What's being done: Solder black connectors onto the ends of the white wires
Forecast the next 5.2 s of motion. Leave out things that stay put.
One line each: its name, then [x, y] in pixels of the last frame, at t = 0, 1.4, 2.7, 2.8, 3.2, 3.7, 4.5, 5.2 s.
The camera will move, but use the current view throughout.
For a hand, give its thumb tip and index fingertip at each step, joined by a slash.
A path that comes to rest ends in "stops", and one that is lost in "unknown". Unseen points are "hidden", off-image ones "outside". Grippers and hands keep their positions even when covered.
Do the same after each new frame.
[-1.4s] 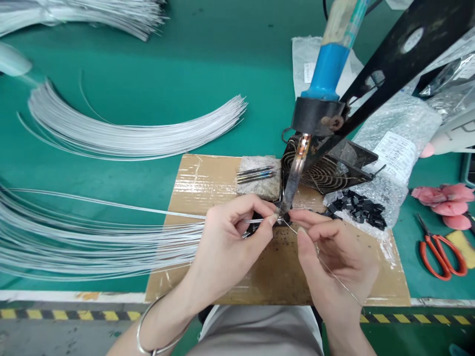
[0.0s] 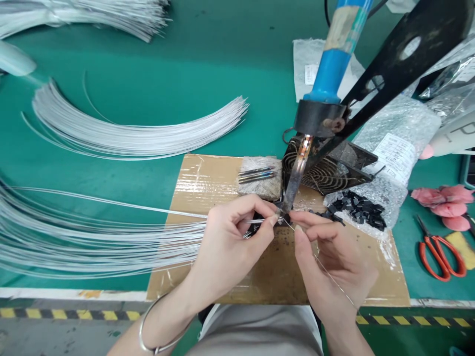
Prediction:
pair of white wires: [145, 208] [145, 207] [134, 228] hidden hidden hidden hidden hidden
small black connector: [286, 218] [287, 219] [256, 210] hidden hidden hidden hidden hidden
thin silver solder wire: [319, 261] [317, 263] [396, 261] [392, 260] [353, 273] [376, 281] [380, 284] [357, 321]
bunch of small black connectors: [360, 210] [360, 210] [363, 209] [363, 209] [334, 225] [338, 230] stops
left hand: [230, 214]/[233, 224] [230, 217]/[234, 226] [191, 220]/[201, 226] [187, 218]/[195, 221] [162, 190]/[164, 189] [153, 137]/[155, 144] [140, 133]/[142, 138] [149, 269]/[134, 282]
right hand: [253, 227]/[255, 243] [249, 230]/[252, 241] [323, 209]/[321, 222] [321, 210]/[321, 221] [289, 234]/[292, 245] [306, 242]/[305, 253] [310, 241]/[307, 250] [273, 280]/[250, 285]

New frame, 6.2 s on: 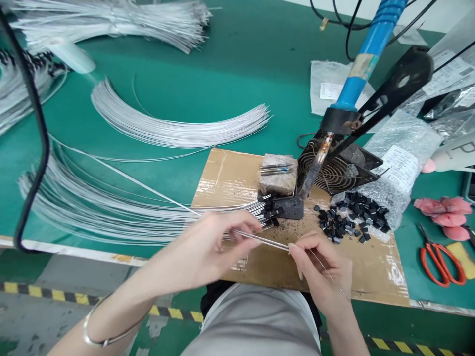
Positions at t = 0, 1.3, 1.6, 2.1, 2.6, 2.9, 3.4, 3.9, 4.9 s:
thin silver solder wire: [325, 267] [326, 262] [324, 260] [328, 260] [329, 258] [331, 254] [330, 262] [329, 263] [339, 260]
pair of white wires: [165, 198] [173, 204] stops
left hand: [213, 237]/[217, 239] [244, 232]/[243, 246] [243, 233]/[242, 247] [241, 235]/[240, 251] [240, 233]/[242, 248] [240, 232]/[242, 246] [242, 231]/[244, 241] [241, 230]/[248, 241] [242, 235]/[246, 250]
right hand: [247, 241]/[250, 260] [257, 233]/[247, 233] [253, 237]/[247, 236] [257, 236]/[251, 243] [257, 235]/[251, 238] [258, 234]/[252, 237] [256, 234]/[252, 235] [257, 234]/[254, 235] [262, 238]/[257, 245]

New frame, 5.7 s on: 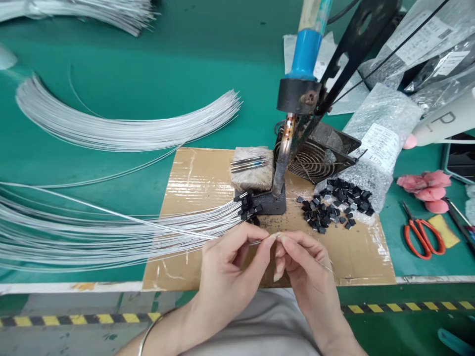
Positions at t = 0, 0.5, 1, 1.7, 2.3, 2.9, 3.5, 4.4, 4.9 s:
thin silver solder wire: [315, 257] [346, 265] [362, 271] [336, 261] [331, 259] [330, 260] [333, 268] [303, 238] [301, 230]
pair of white wires: [138, 220] [141, 225] [143, 223] [143, 224] [144, 223] [146, 220] [147, 216] [142, 202] [142, 198]
small black connector: hidden hidden [321, 230] [291, 238] [286, 236] [282, 238] [284, 232] [269, 200] [268, 196]
left hand: [220, 233]/[225, 247] [220, 231]/[224, 238] [221, 231]/[227, 239] [222, 232]/[230, 241] [222, 232]/[228, 244] [227, 233]/[234, 248] [227, 228]/[233, 240] [220, 202]/[221, 209] [221, 195]/[224, 204]
right hand: [238, 236]/[234, 240] [271, 232]/[265, 229] [277, 229]/[278, 230] [250, 233]/[249, 231] [245, 231]/[244, 228] [242, 233]/[239, 230] [267, 229]/[244, 218] [244, 215]/[250, 227] [244, 209]/[251, 223]

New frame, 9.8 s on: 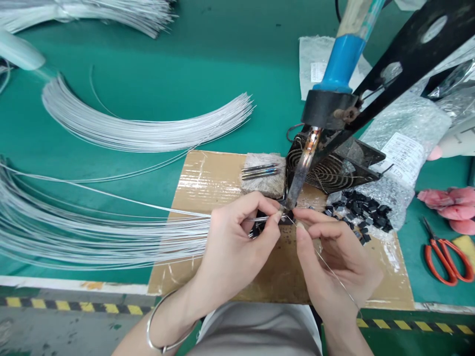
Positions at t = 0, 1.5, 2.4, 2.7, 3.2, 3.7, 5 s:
thin silver solder wire: [325, 263] [320, 265] [321, 264] [320, 264] [321, 264] [368, 265] hidden
pair of white wires: [147, 205] [147, 203] [147, 204] [147, 204] [146, 203] [134, 208] hidden
small black connector: [289, 215] [289, 217] [289, 217] [288, 217] [289, 217] [269, 214] hidden
left hand: [234, 211]/[239, 222] [231, 213]/[237, 223] [231, 213]/[236, 223] [230, 214]/[235, 224] [231, 214]/[237, 224] [208, 221]/[221, 230] [162, 130]/[164, 135]
right hand: [252, 227]/[256, 237] [250, 227]/[253, 238] [249, 226]/[251, 235] [249, 225]/[251, 234] [248, 226]/[250, 234] [299, 220]/[298, 224] unknown

